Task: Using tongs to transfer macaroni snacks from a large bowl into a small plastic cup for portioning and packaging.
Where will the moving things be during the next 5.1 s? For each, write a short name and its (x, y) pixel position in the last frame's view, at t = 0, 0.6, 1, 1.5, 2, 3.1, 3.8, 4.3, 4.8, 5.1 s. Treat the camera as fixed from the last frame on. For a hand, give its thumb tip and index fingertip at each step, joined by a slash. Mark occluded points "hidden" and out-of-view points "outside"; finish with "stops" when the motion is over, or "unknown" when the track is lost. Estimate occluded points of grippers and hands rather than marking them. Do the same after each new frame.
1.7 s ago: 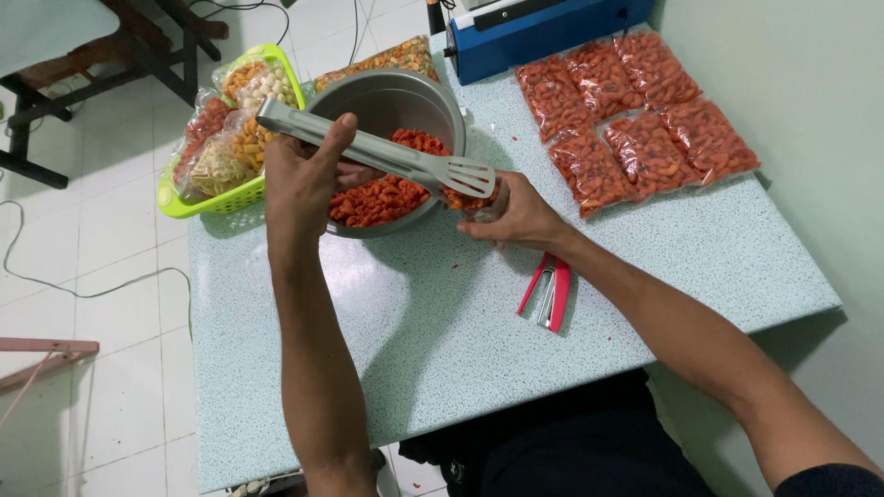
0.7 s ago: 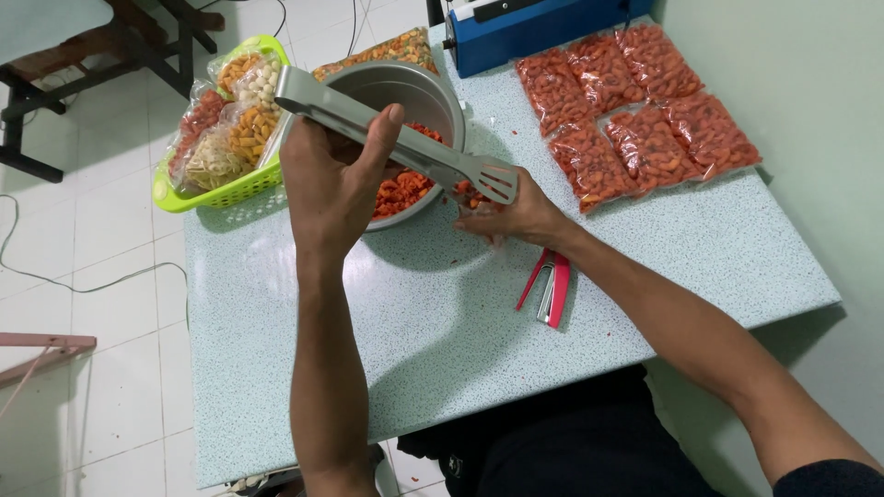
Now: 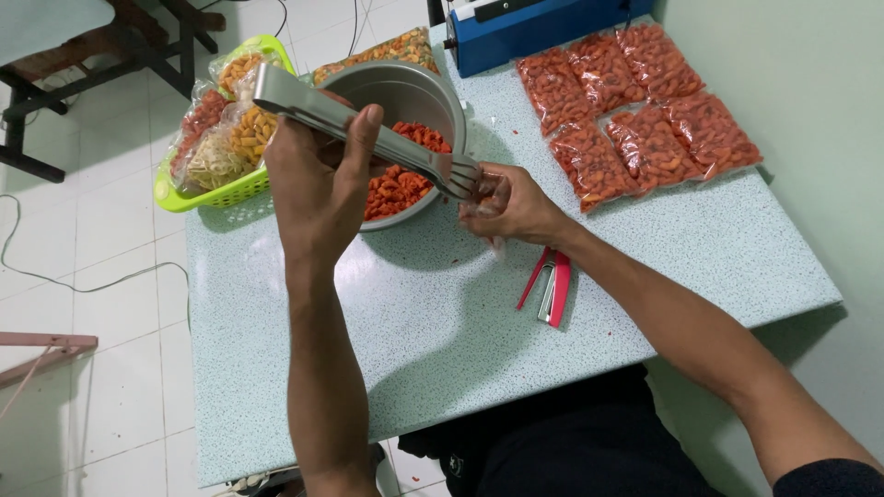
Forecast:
metal slotted tongs: (376, 138) (409, 149) (414, 152) (417, 162) (422, 160) (420, 166) (410, 161) (317, 120) (313, 123) (341, 120)
small clear plastic pouch: (489, 207) (490, 209) (488, 218) (477, 227) (486, 217) (482, 204) (483, 200) (483, 190) (480, 201) (481, 201)
left hand: (378, 113)/(355, 116) (428, 147)/(403, 131) (436, 151)/(409, 124) (432, 160)/(413, 137) (437, 148)/(421, 133) (432, 159)/(421, 127) (406, 155)/(403, 118) (296, 98)/(281, 96) (289, 95)/(286, 114) (314, 108)/(325, 138)
right hand: (462, 225)/(455, 186) (460, 224)/(459, 197) (481, 245)/(464, 182) (457, 255)/(468, 244) (463, 238)/(468, 221) (462, 224)/(465, 185) (458, 222)/(460, 182) (464, 218)/(465, 177) (464, 229)/(455, 178) (466, 228)/(457, 176)

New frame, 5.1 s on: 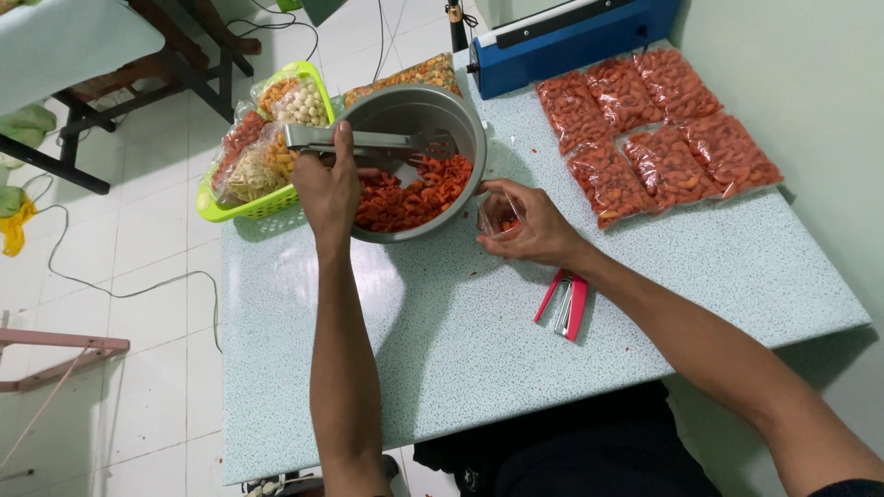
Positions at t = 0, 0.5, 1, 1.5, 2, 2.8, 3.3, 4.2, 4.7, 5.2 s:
metal slotted tongs: (370, 141) (382, 145) (388, 150) (353, 150) (373, 145) (403, 155) (339, 151) (368, 157) (353, 152) (394, 152)
left hand: (347, 130)/(355, 156) (365, 126)/(366, 151) (399, 138)/(377, 152) (355, 132)/(342, 140) (374, 128)/(358, 134) (428, 152)/(397, 139) (357, 135)/(333, 145) (372, 136)/(349, 141) (349, 132)/(334, 140) (407, 140)/(389, 140)
right hand: (485, 242)/(477, 193) (485, 241)/(478, 192) (482, 245)/(478, 207) (485, 240)/(478, 213) (484, 242)/(481, 213) (480, 243)/(483, 222) (488, 229)/(482, 176) (484, 239)/(478, 199) (482, 244)/(480, 214) (489, 233)/(486, 209)

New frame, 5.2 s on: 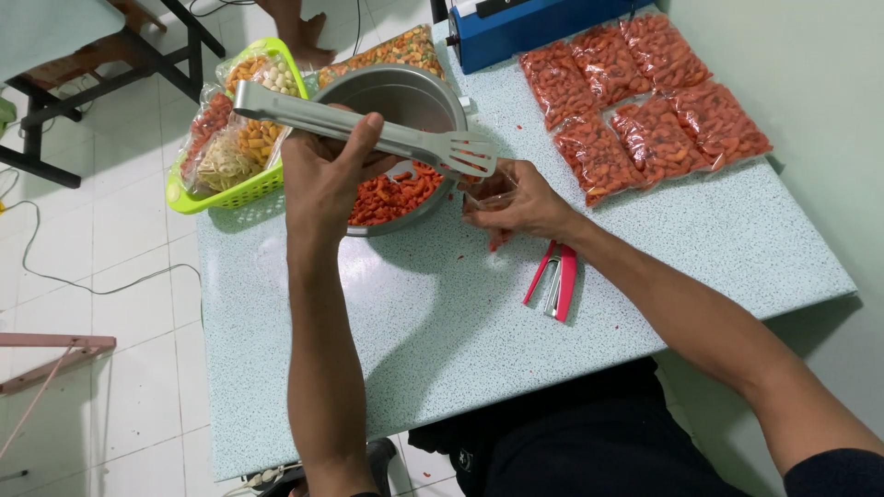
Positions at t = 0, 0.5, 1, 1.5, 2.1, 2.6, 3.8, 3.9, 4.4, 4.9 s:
metal slotted tongs: (367, 131) (371, 137) (381, 154) (311, 129) (352, 137) (344, 141) (366, 136) (366, 136) (374, 142) (314, 118)
small clear plastic pouch: (490, 197) (489, 203) (492, 203) (492, 193) (493, 195) (493, 192) (489, 202) (489, 202) (492, 209) (517, 158)
left hand: (380, 117)/(362, 118) (386, 128)/(365, 116) (410, 156)/(384, 128) (323, 104)/(299, 121) (362, 117)/(346, 130) (347, 117)/(325, 119) (377, 124)/(368, 123) (377, 127)/(367, 122) (379, 132)/(368, 119) (321, 109)/(308, 108)
right hand: (474, 215)/(470, 189) (472, 220)/(468, 188) (467, 220)/(461, 195) (472, 211)/(466, 146) (472, 213)/(465, 148) (473, 213)/(463, 155) (473, 228)/(465, 195) (471, 230)/(463, 197) (465, 224)/(460, 193) (490, 180)/(490, 140)

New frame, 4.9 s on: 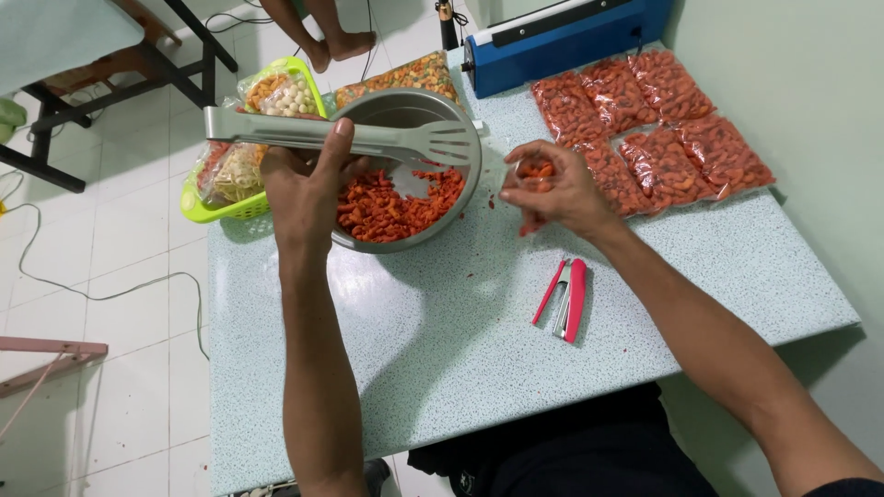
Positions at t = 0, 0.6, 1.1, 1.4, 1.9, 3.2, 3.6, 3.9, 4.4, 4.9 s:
metal slotted tongs: (343, 137) (363, 147) (368, 157) (341, 150) (331, 150) (330, 150) (358, 154) (361, 155) (343, 152) (347, 156)
small clear plastic pouch: (532, 181) (533, 180) (513, 202) (508, 207) (506, 208) (503, 215) (504, 216) (501, 215) (492, 222) (492, 225)
left hand: (351, 128)/(336, 126) (386, 152)/(360, 133) (384, 166)/(361, 144) (363, 157)/(337, 154) (345, 150)/(327, 161) (352, 143)/(333, 165) (376, 142)/(360, 169) (375, 141)/(372, 159) (348, 137)/(339, 150) (343, 138)/(333, 151)
right hand: (505, 201)/(505, 162) (506, 193)/(508, 158) (489, 224)/(482, 180) (485, 237)/(481, 179) (485, 234)/(477, 173) (485, 240)/(476, 177) (484, 239)/(476, 180) (483, 245)/(475, 181) (475, 253)/(468, 216) (471, 253)/(464, 221)

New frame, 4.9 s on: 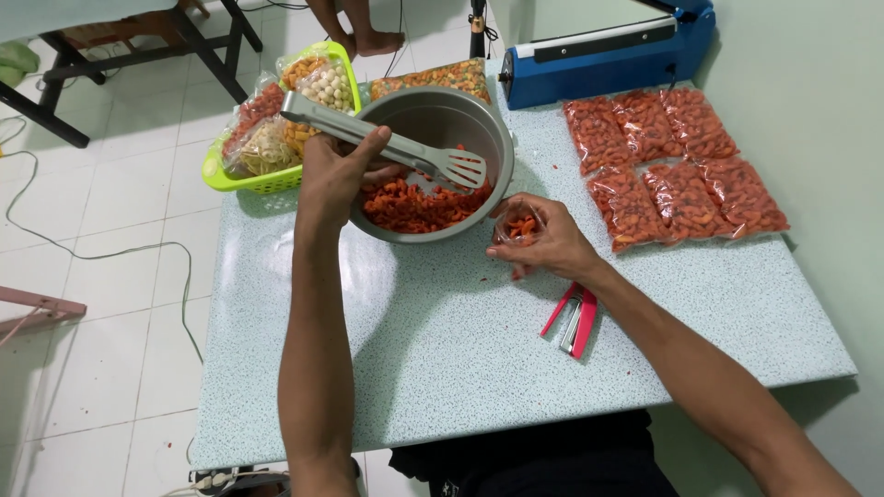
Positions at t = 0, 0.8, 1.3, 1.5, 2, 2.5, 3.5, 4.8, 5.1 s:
metal slotted tongs: (387, 142) (373, 139) (420, 161) (430, 162) (438, 162) (439, 156) (366, 128) (373, 133) (363, 126)
left hand: (389, 123)/(371, 136) (372, 121)/(358, 129) (422, 143)/(407, 149) (436, 145)/(423, 150) (462, 147)/(445, 151) (466, 165)/(453, 150) (382, 117)/(357, 122) (369, 115)/(356, 120) (358, 110)/(350, 118)
right hand: (494, 255)/(490, 223) (492, 249)/(492, 216) (496, 254)/(494, 213) (498, 252)/(500, 213) (492, 267)/(494, 234) (489, 268)/(491, 234) (493, 262)/(491, 211) (504, 269)/(500, 205) (496, 274)/(493, 229)

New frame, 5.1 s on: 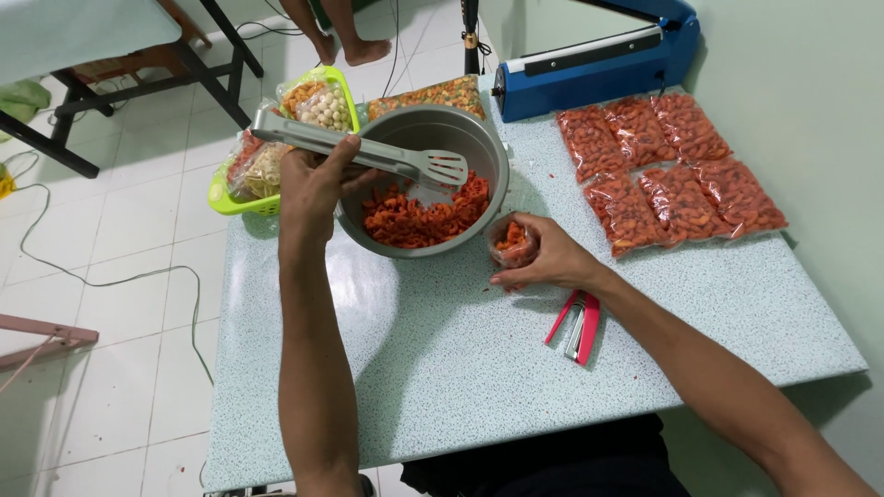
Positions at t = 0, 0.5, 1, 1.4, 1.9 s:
metal slotted tongs: (362, 149) (384, 152) (429, 179) stops
left hand: (356, 135)/(349, 142) (380, 143)/(372, 149) (444, 172)/(436, 168) stops

